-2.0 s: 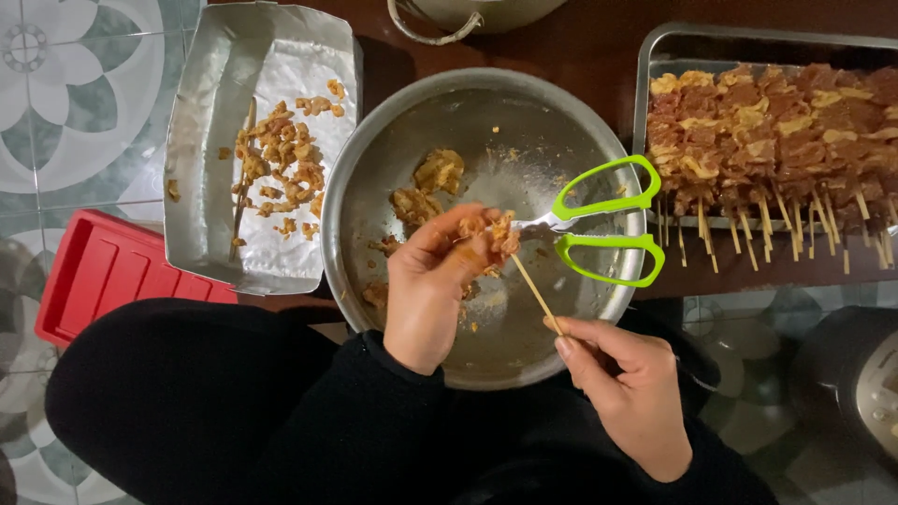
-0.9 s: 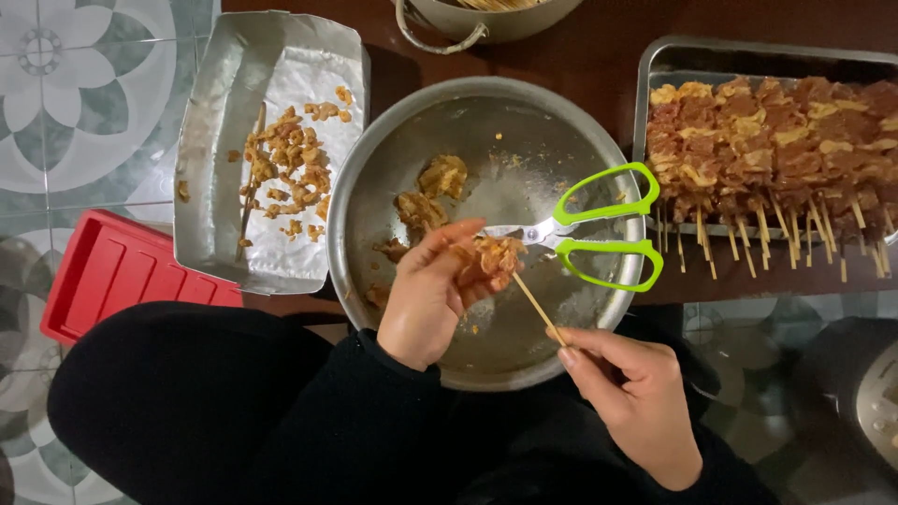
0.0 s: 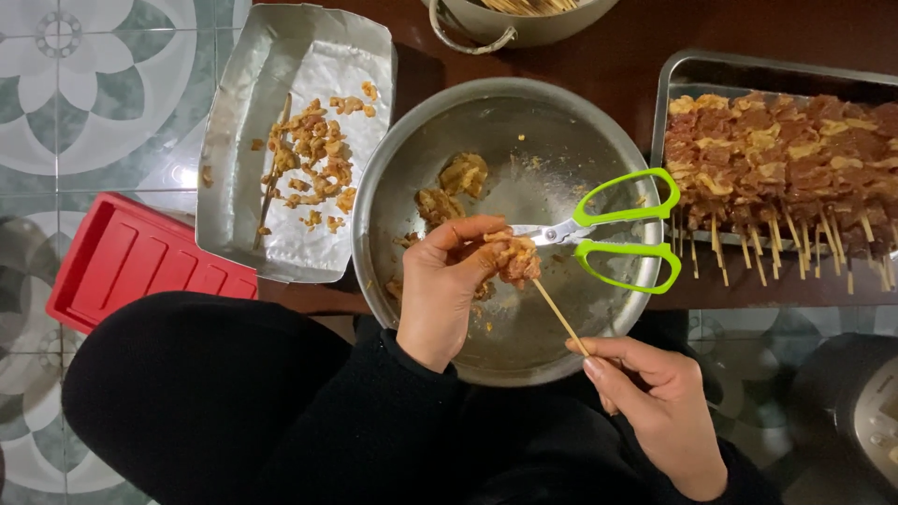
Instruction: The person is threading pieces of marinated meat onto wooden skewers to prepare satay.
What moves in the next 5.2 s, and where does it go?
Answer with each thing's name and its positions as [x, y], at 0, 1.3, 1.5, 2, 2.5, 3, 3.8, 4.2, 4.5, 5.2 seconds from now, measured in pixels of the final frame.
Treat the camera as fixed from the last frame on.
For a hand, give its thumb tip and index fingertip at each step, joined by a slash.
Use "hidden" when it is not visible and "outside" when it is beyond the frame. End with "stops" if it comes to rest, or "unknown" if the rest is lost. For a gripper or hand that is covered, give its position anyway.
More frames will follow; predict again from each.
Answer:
wooden skewer: [550, 303] [556, 291] [552, 294] [565, 294] [561, 287] [548, 301] [539, 301] stops
pink and yellow marinated meat piece: [515, 258] [539, 264] [538, 270] [565, 298] [561, 295] [549, 305] [543, 309] stops
thin marinated meat strip: hidden hidden hidden [445, 271] [451, 252] [466, 244] [483, 238] [481, 239] [482, 240] [493, 239]
left hand: [499, 250]/[500, 227] [499, 249]/[496, 228] [508, 244]/[535, 253] [546, 285]/[557, 285] [427, 263]/[435, 251] [450, 245]/[461, 239] [478, 243]/[483, 223] [470, 249]/[475, 212] [478, 245]/[484, 220] [491, 243]/[493, 229]
right hand: [593, 368]/[568, 350] [582, 351]/[575, 331] [577, 356]/[570, 334] [594, 367]/[589, 344] [599, 362]/[589, 344] [592, 372]/[580, 351] [589, 372]/[578, 353] [586, 368]/[577, 352] [585, 368]/[574, 352] [577, 369]/[567, 349]

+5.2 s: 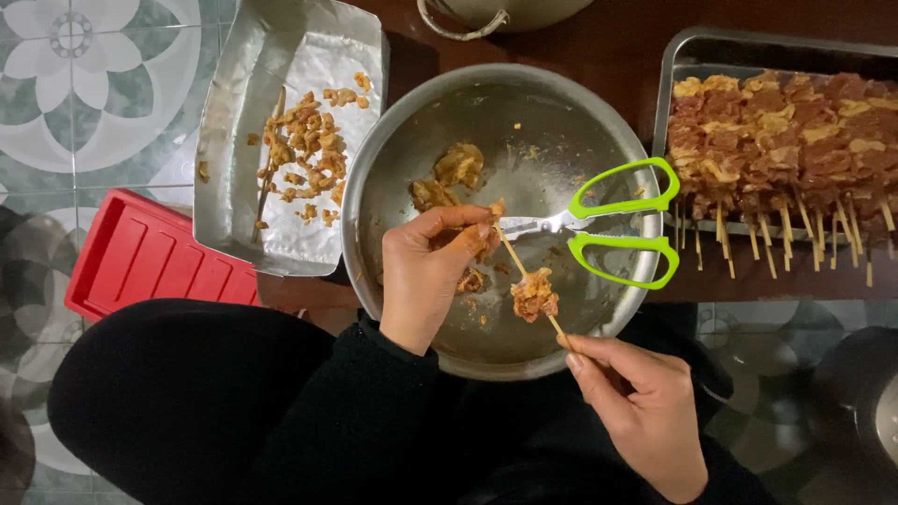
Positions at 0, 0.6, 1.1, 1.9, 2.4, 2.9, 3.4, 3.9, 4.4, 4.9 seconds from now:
wooden skewer: [533, 290] [528, 289] [531, 288] [544, 274] [534, 288] [532, 288] [545, 285] [535, 293] stops
pink and yellow marinated meat piece: [533, 296] [530, 295] [534, 295] [545, 282] [537, 296] [533, 294] [545, 293] [535, 298] stops
left hand: [483, 233]/[487, 219] [459, 220]/[467, 208] [472, 231]/[480, 212] [481, 228]/[473, 218] [470, 226]/[471, 193] [486, 254]/[509, 219] [459, 231]/[464, 198] [460, 231]/[462, 218] [473, 238]/[481, 225] [446, 216]/[465, 201]
right hand: [573, 362]/[563, 341] [571, 361]/[564, 339] [575, 361]/[568, 343] [589, 355]/[575, 333] [581, 363]/[577, 339] [578, 359]/[568, 335] [593, 359]/[581, 346] [582, 365]/[570, 347] stops

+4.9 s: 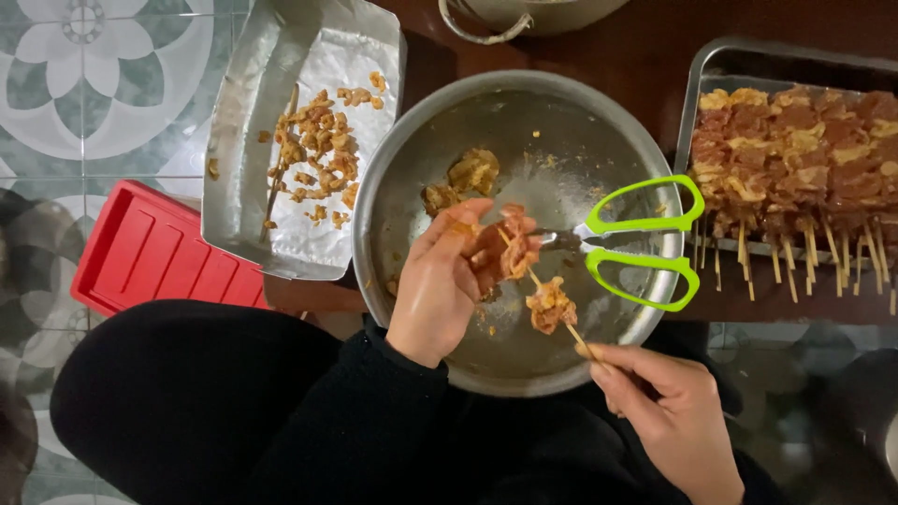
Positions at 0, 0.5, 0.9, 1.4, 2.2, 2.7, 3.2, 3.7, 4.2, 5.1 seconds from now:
wooden skewer: [547, 299] [546, 298] [546, 299] [551, 299] [563, 285] [564, 284] [563, 286] [535, 299] [541, 296] [543, 289]
pink and yellow marinated meat piece: [550, 306] [556, 317] [552, 310] [552, 304] [573, 301] [569, 302] [570, 305] [547, 317] [552, 314] [552, 307]
thin marinated meat strip: [515, 243] [510, 252] [514, 250] [531, 266] [564, 274] [558, 274] [558, 275] [533, 290] [538, 285] [538, 277]
yellow fatty meat piece: [441, 199] [441, 199] [441, 199] [441, 199] [441, 199] [461, 202] [460, 204] [484, 228] [494, 234] [493, 214]
left hand: [466, 221]/[486, 207] [482, 237]/[474, 194] [492, 238]/[500, 223] [511, 267]/[533, 249] [565, 294]/[568, 271] [462, 205]/[469, 183] [445, 205]/[440, 201] [462, 218]/[476, 217] [481, 228]/[486, 220] [465, 212]/[475, 202]

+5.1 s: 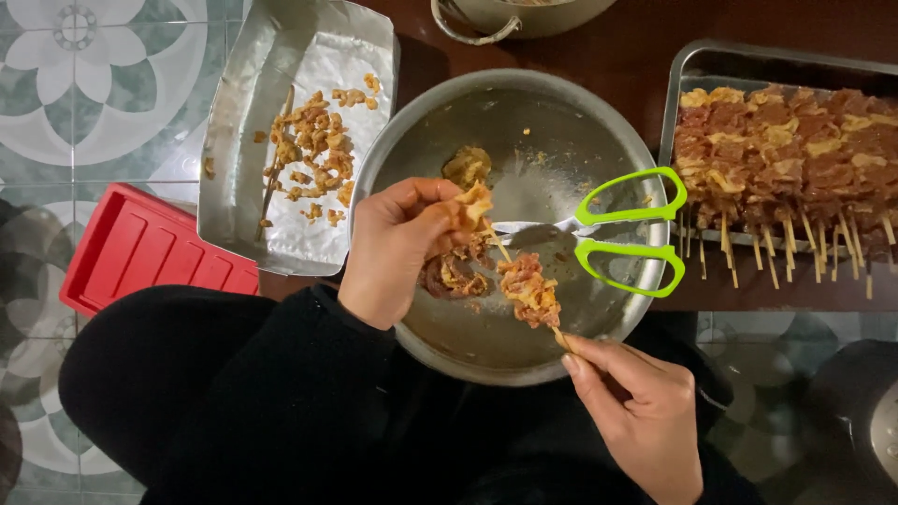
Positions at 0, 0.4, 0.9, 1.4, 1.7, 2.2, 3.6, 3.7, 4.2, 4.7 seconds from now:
wooden skewer: [526, 285] [525, 288] [526, 290] [540, 268] [533, 269] [539, 279] [521, 300] stops
pink and yellow marinated meat piece: [535, 302] [534, 305] [534, 306] [545, 284] [540, 285] [547, 297] [540, 327] [538, 324] stops
thin marinated meat strip: [521, 274] [520, 276] [520, 277] [536, 259] [532, 261] [536, 271] [523, 303] [523, 300] stops
yellow fatty meat piece: [473, 208] [476, 212] [485, 211] [524, 232] [516, 240] [524, 248] [505, 282] [504, 279] stops
left hand: [449, 210]/[459, 201] [460, 215]/[465, 202] [469, 224]/[475, 209] [502, 251]/[511, 214] [518, 261]/[525, 232] [506, 281]/[482, 216] [432, 223]/[435, 214] [437, 224]/[441, 215] [447, 230]/[454, 212] [446, 238]/[458, 222]
right hand: [570, 364]/[564, 339] [570, 364]/[564, 340] [567, 369]/[562, 347] [574, 347]/[561, 325] [571, 352]/[554, 338] [577, 364]/[568, 347] [585, 387]/[567, 370] stops

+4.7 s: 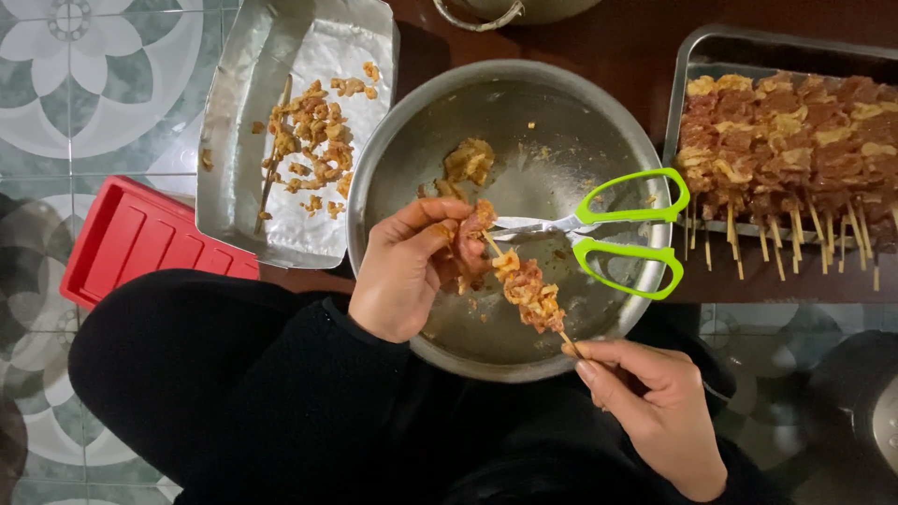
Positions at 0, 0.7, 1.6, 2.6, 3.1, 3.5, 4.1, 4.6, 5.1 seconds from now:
wooden skewer: [529, 292] [533, 287] [528, 291] [561, 279] [536, 289] [535, 289] [572, 289] [546, 289] [525, 288]
pink and yellow marinated meat piece: [543, 310] [545, 308] [541, 312] [567, 297] [547, 310] [544, 309] [590, 315] [559, 311] [537, 311]
thin marinated meat strip: [525, 288] [528, 283] [525, 286] [552, 271] [530, 284] [528, 281] [568, 286] [540, 285] [522, 283]
yellow fatty meat piece: [508, 265] [511, 260] [508, 265] [537, 244] [514, 263] [513, 259] [549, 260] [524, 264] [508, 261]
reddish marinated meat strip: [473, 236] [468, 225] [472, 227] [494, 216] [480, 228] [491, 228] [500, 232] [498, 236] [491, 234]
left hand: [449, 229]/[462, 213] [451, 219]/[479, 219] [462, 223]/[472, 215] [450, 209]/[462, 200] [463, 230]/[465, 190] [472, 253]/[500, 210] [478, 231]/[479, 220] stops
right hand: [584, 374]/[569, 356] [586, 370]/[572, 352] [585, 375]/[567, 361] [611, 363]/[590, 344] [594, 374]/[576, 356] [586, 372]/[572, 358] [647, 359]/[619, 351] [611, 364]/[583, 357] [575, 374]/[563, 361]

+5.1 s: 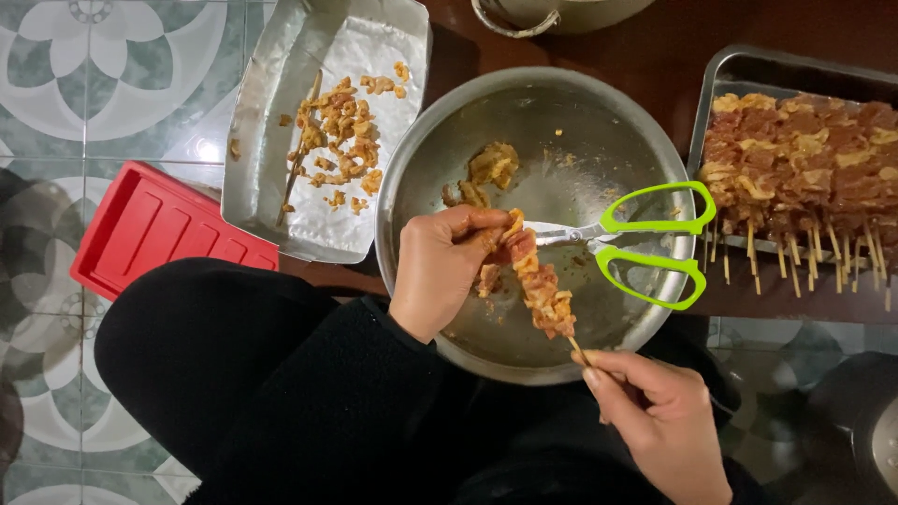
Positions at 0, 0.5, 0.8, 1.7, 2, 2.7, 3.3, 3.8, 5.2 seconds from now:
wooden skewer: [543, 293] [549, 277] [562, 268] [576, 268] [569, 270] [573, 266] [583, 259] [588, 262] [550, 289]
pink and yellow marinated meat piece: [554, 316] [557, 297] [568, 287] [586, 298] [578, 304] [583, 298] [592, 293] [596, 290] [575, 332]
thin marinated meat strip: [540, 288] [547, 274] [561, 268] [577, 273] [570, 278] [576, 273] [585, 269] [590, 268] [558, 302]
yellow fatty meat piece: [528, 265] hidden hidden [572, 251] [566, 251] [572, 249] [580, 241] [583, 244] [541, 275]
reddish marinated meat strip: [514, 238] [533, 238] [546, 231] [561, 223] [558, 229] [564, 228] [571, 218] [577, 219] [528, 252]
dark pink marinated meat piece: [487, 281] [487, 281] [487, 281] [487, 281] [487, 281] [487, 281] [487, 281] [487, 281] [512, 240]
left hand: [498, 236]/[505, 225] [523, 247]/[534, 221] [545, 250]/[544, 216] [528, 210]/[541, 185] [544, 220]/[552, 209] [561, 242]/[564, 220] [536, 237]/[553, 216] [597, 304]/[599, 251] [452, 214]/[463, 207]
right hand: [592, 380]/[579, 366] [596, 354]/[572, 341] [592, 357]/[584, 338] [612, 350]/[595, 345] [597, 354]/[590, 353] [605, 348]/[591, 344] [617, 353]/[594, 333] [620, 364]/[614, 336] [612, 383]/[588, 366]

